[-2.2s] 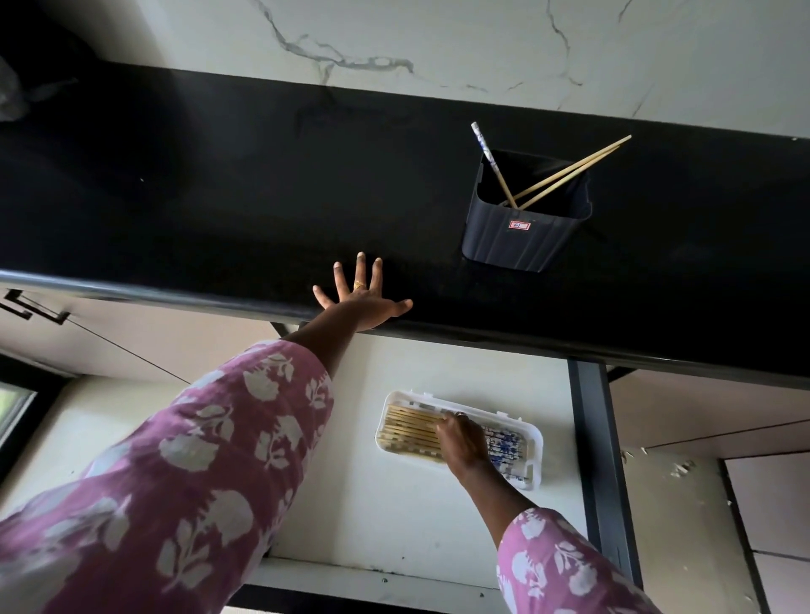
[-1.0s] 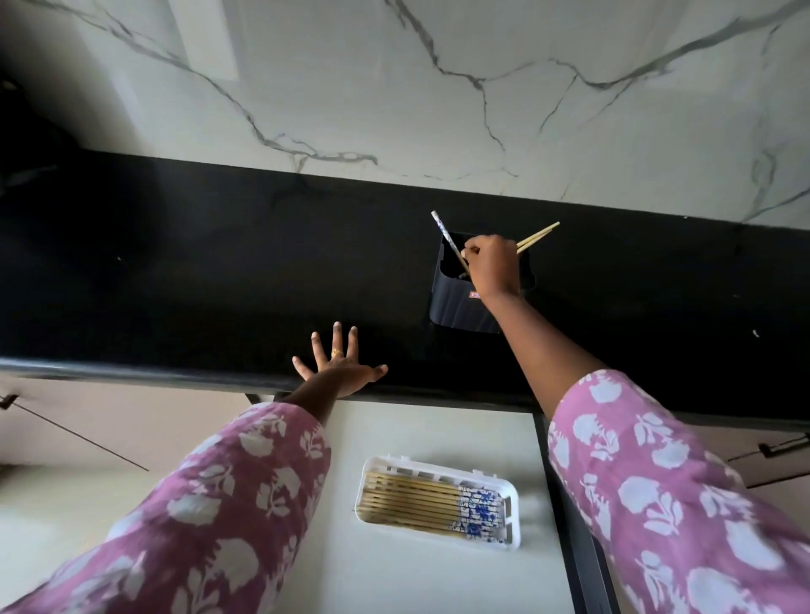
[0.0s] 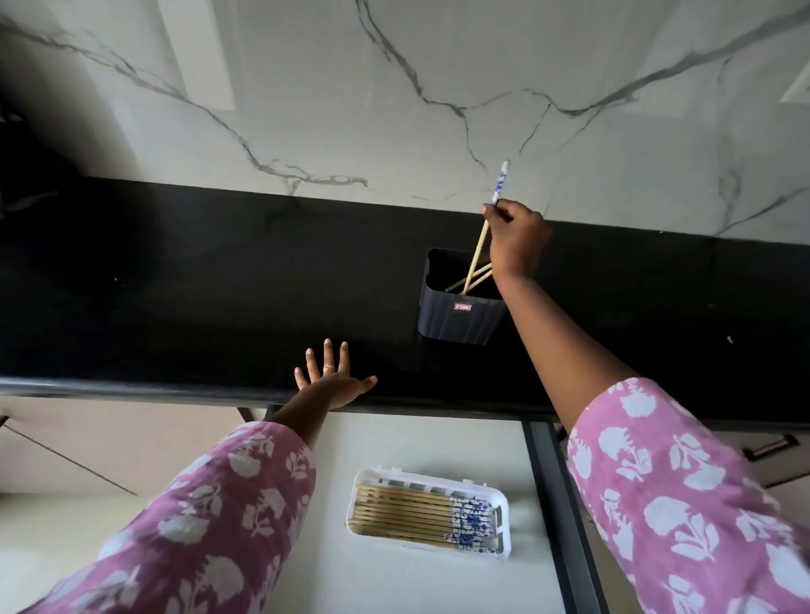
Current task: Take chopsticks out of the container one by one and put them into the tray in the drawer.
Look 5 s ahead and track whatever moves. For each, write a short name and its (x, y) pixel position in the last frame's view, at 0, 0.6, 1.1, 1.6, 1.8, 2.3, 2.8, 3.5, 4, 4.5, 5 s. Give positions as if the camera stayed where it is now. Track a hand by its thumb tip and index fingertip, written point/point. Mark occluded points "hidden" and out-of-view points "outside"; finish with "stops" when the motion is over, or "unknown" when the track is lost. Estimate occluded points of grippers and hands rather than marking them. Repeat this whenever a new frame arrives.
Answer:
wooden chopstick with blue-patterned end: (486, 228) (492, 338) (471, 339) (457, 401) (453, 430) (429, 479) (417, 494) (411, 494) hidden hidden hidden
wooden chopstick with blue-patterned end: (480, 280) (480, 280) (480, 280) (480, 280) (480, 280) (480, 280) (480, 280) (480, 280) (480, 280) (480, 280) (498, 265)
left hand: (375, 377)/(343, 346) (461, 302)/(437, 281) (480, 287)/(487, 294) (442, 333)/(439, 328) (386, 350)/(366, 332) (386, 373)/(340, 342) stops
right hand: (485, 206)/(487, 211) (532, 348)/(528, 361) (487, 351)/(483, 371) (455, 414)/(458, 417) (452, 441)/(453, 442) (440, 493)/(437, 496) (442, 507)/(434, 509) (448, 503)/(434, 497) (451, 420)/(439, 425) (524, 255)/(523, 245) (504, 249)/(509, 260)

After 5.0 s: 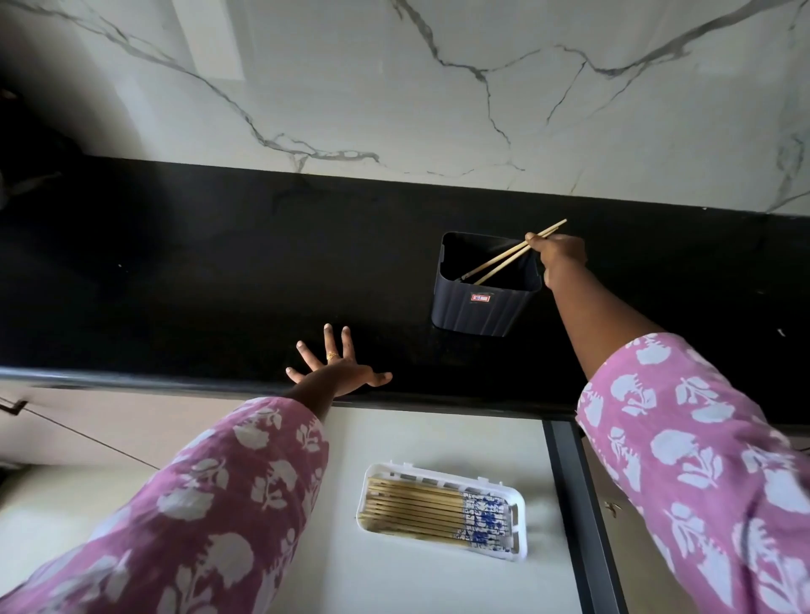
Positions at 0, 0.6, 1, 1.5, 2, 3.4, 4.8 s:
wooden chopstick with blue-patterned end: (516, 254) (533, 249) (559, 215) (505, 309) (403, 462) hidden hidden
right hand: (523, 234)/(529, 246) (549, 217)/(551, 225) (609, 169)/(603, 179) (535, 244)/(536, 249) (406, 464)/(403, 471) (435, 350)/(437, 366) (525, 233)/(534, 239)

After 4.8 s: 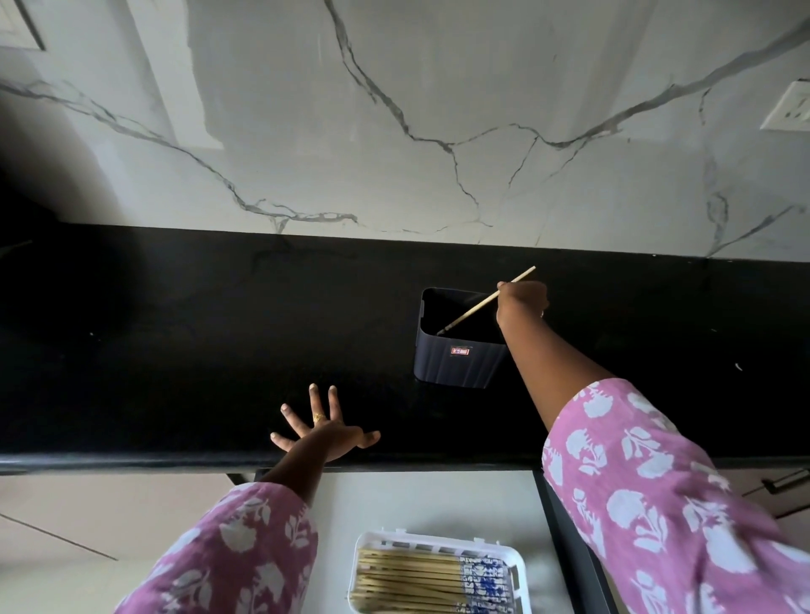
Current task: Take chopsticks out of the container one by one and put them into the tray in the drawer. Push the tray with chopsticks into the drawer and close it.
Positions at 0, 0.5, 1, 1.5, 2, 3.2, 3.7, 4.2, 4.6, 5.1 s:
wooden chopstick with blue-patterned end: (485, 301) (499, 286) (502, 336) (403, 531) (416, 571) hidden hidden hidden hidden hidden
white plastic chopstick tray: (438, 579) (438, 579) (438, 579) (438, 579) (438, 579) (438, 595) (441, 611) outside outside outside
kitchen drawer with black handle: (421, 557) (421, 557) (421, 557) (421, 557) (421, 557) (421, 557) (421, 557) (421, 557) (421, 557) (422, 610)
left hand: (381, 432)/(334, 390) (383, 431)/(335, 392) (383, 438)/(335, 394) (382, 438)/(335, 394) (381, 434)/(335, 391) outside outside outside outside outside
right hand: (500, 288)/(509, 292) (524, 258)/(522, 264) (526, 293)/(513, 292) (414, 518)/(399, 512) (387, 580)/(383, 561) (525, 597)/(515, 572) (525, 604)/(509, 575) (533, 611)/(535, 592) outside outside

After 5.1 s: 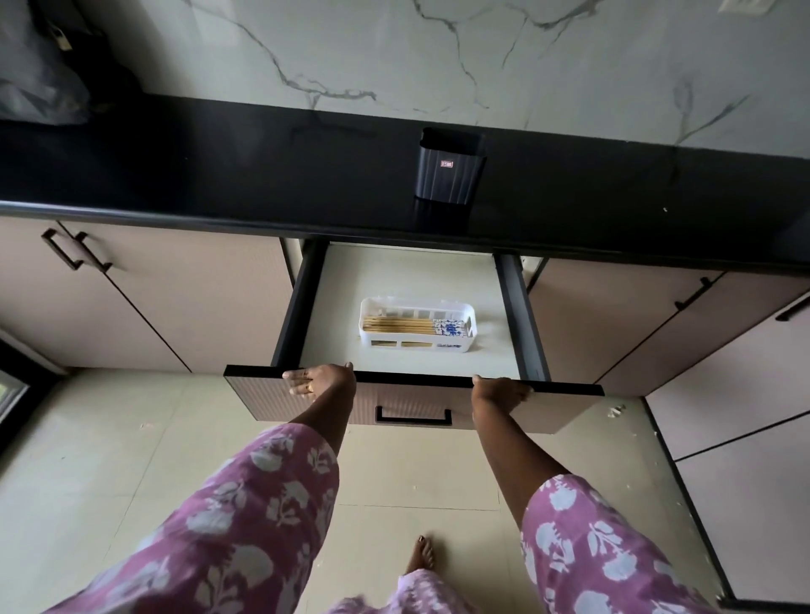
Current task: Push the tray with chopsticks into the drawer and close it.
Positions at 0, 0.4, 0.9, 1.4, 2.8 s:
kitchen drawer with black handle: (413, 347) (415, 323) (417, 293) (417, 275) (419, 243)
dark ribbed plastic container: (449, 166) (449, 166) (449, 166) (449, 166) (423, 159)
left hand: (347, 358)/(294, 377) (353, 323)/(298, 339) (358, 270)/(323, 289) (333, 250)/(309, 259) (378, 127)/(381, 136)
right hand: (479, 376)/(528, 397) (473, 339)/(517, 351) (468, 287)/(506, 298) (482, 261)/(496, 264) (463, 135)/(466, 141)

